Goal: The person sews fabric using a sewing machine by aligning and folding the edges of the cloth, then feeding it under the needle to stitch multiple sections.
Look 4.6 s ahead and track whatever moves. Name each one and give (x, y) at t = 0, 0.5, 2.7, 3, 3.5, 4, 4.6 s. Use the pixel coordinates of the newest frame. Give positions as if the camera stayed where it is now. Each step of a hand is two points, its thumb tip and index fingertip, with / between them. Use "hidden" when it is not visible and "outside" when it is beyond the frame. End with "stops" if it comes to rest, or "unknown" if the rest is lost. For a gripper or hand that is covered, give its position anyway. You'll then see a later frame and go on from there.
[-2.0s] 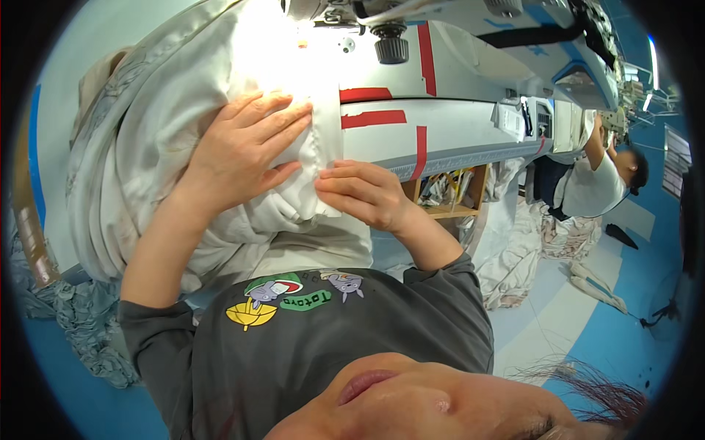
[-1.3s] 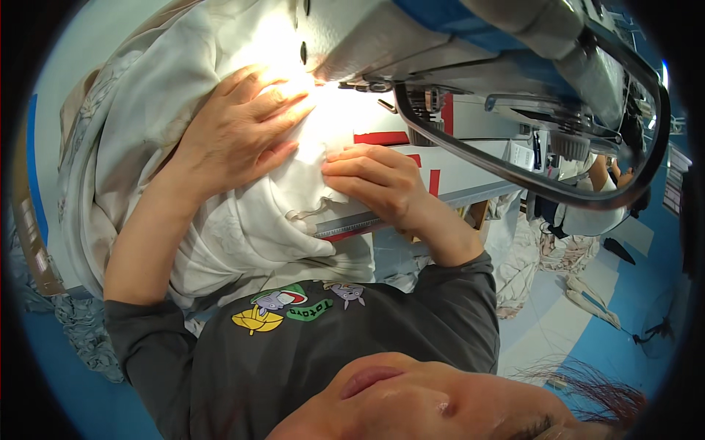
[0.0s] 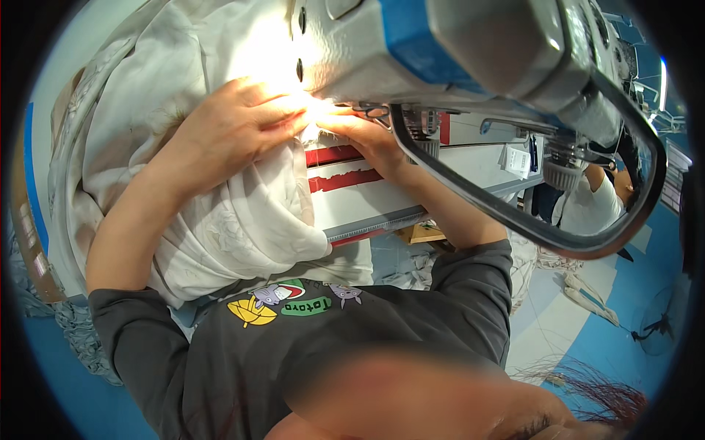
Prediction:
large white patterned fabric: (198, 143) (194, 166) (294, 254) (311, 249) (296, 251) (296, 251) (270, 216)
small white fabric loop: hidden hidden hidden hidden (378, 193) (376, 279) hidden
left hand: (274, 140)/(305, 118) (271, 125)/(290, 102) (275, 236)/(282, 178) (278, 237)/(285, 179) (379, 209)/(399, 174) (360, 260)/(370, 253) (293, 107)/(304, 96)
right hand: (340, 133)/(317, 123) (343, 126)/(331, 103) (454, 11)/(449, 8) outside (385, 194)/(383, 185) (464, 87)/(463, 83) (380, 87)/(383, 83)

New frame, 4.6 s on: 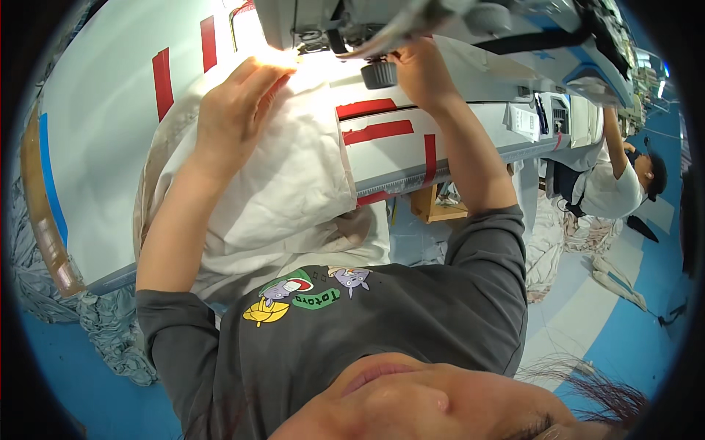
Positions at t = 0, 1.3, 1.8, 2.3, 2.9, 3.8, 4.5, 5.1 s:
large white patterned fabric: (264, 181) (265, 164) (254, 170) (251, 204) (241, 222) (241, 227) (248, 160) (222, 126)
left hand: (280, 82)/(287, 70) (274, 87)/(294, 67) (273, 90)/(285, 81) (226, 232)/(215, 178) (321, 247)/(308, 257) (328, 267)/(320, 273) (196, 55)/(178, 56) outside
right hand: (362, 55)/(368, 54) (324, 92)/(321, 83) (350, 61)/(359, 34) (296, 285)/(283, 268) (309, 301)/(320, 292) (385, 126)/(392, 100) (330, 244)/(318, 243) (316, 207)/(302, 206)

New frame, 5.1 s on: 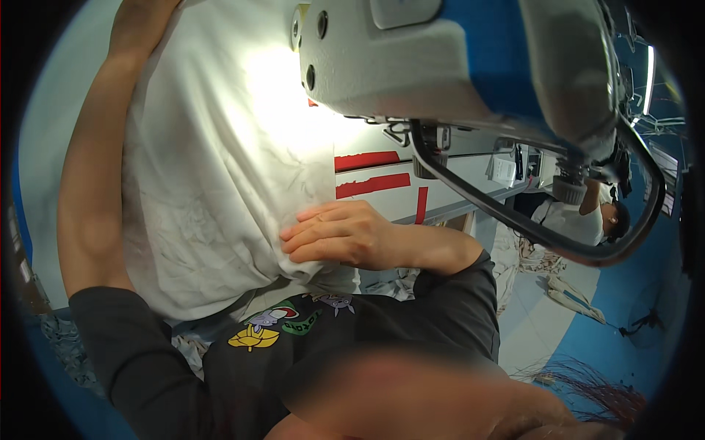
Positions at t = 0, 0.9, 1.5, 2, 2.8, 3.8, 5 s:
large white patterned fabric: (220, 165) (201, 227) (208, 263) (203, 253) (242, 217) (240, 154) (187, 249)
left hand: outside (82, 60)/(82, 52) (107, 217)/(96, 170) (304, 291)/(294, 302) (254, 32)/(243, 9) outside unknown
right hand: (313, 258)/(298, 256) (313, 273)/(287, 231) (287, 331)/(273, 319) (294, 329)/(304, 323) (326, 290)/(313, 288) (318, 256)/(303, 255) (257, 311)/(246, 284)

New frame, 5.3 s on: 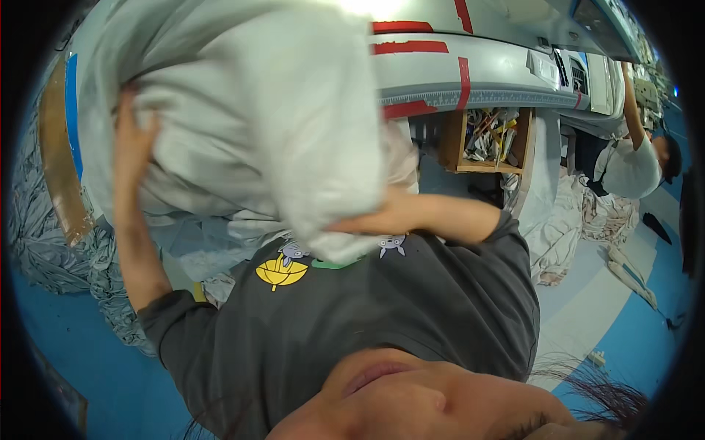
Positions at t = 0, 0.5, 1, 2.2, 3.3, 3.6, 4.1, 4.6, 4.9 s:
large white patterned fabric: (237, 121) (235, 128) (279, 103) (284, 28) (228, 98) (226, 122) (226, 120) (269, 76) (282, 43)
left hand: (158, 119)/(136, 86) (364, 178)/(351, 181) (317, 8)/outside outside (170, 13)/outside (158, 81)/(156, 48) (348, 188)/(333, 193) outside outside
right hand: (342, 236)/(319, 210) (334, 230)/(332, 219) (374, 167)/(362, 164) (355, 73)/(342, 71) (322, 174)/(309, 150) (321, 225)/(316, 227) (357, 220)/(358, 206) (370, 171)/(359, 166) (373, 150)/(364, 148)

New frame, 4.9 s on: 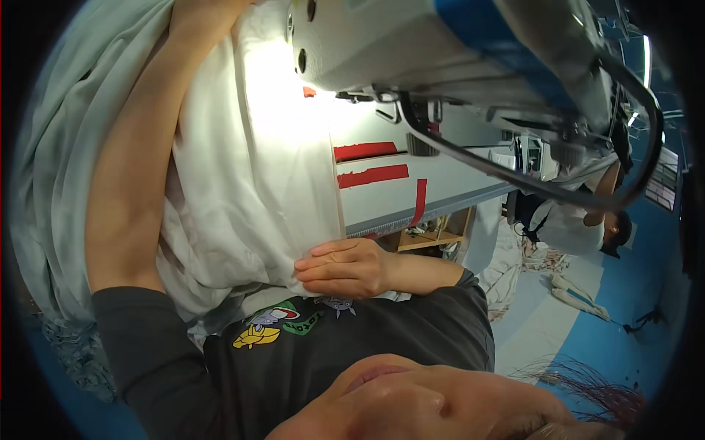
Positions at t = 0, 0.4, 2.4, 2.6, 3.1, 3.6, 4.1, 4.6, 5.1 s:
large white patterned fabric: (226, 170) (222, 155) (140, 243) (163, 239) (177, 252) (179, 243) (176, 252) (188, 232) (212, 204)
left hand: outside outside (108, 227)/(91, 188) (121, 233)/(114, 229) (46, 172)/(43, 150) (45, 184)/(43, 157) (303, 284)/(291, 297) (324, 281)/(317, 276) outside/(235, 0)
right hand: (322, 285)/(313, 282) (320, 252)/(307, 248) unknown

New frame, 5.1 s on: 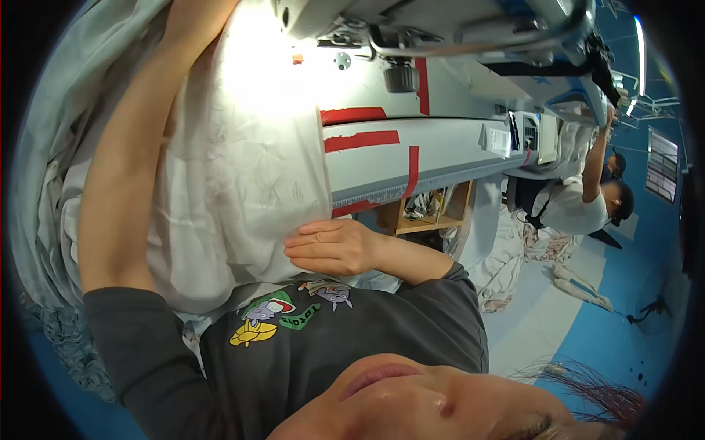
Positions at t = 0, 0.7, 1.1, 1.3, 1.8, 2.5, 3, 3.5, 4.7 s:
large white patterned fabric: (209, 159) (200, 145) (195, 127) (188, 130) (172, 147) (200, 225) (190, 218) (163, 206) (214, 127)
left hand: outside (136, 76)/(122, 66) (147, 14)/(130, 13) (138, 6)/outside (131, 168)/(95, 139) (157, 179)/(148, 117) (141, 171)/(126, 125) (295, 261)/(279, 242) outside
right hand: (313, 262)/(303, 258) (312, 234)/(302, 232) (304, 189)/(292, 184) (302, 167)/(287, 161) (304, 131)/(288, 121) (265, 314)/(250, 271) (297, 260)/(279, 244) (283, 309)/(271, 305) (317, 247)/(309, 244)

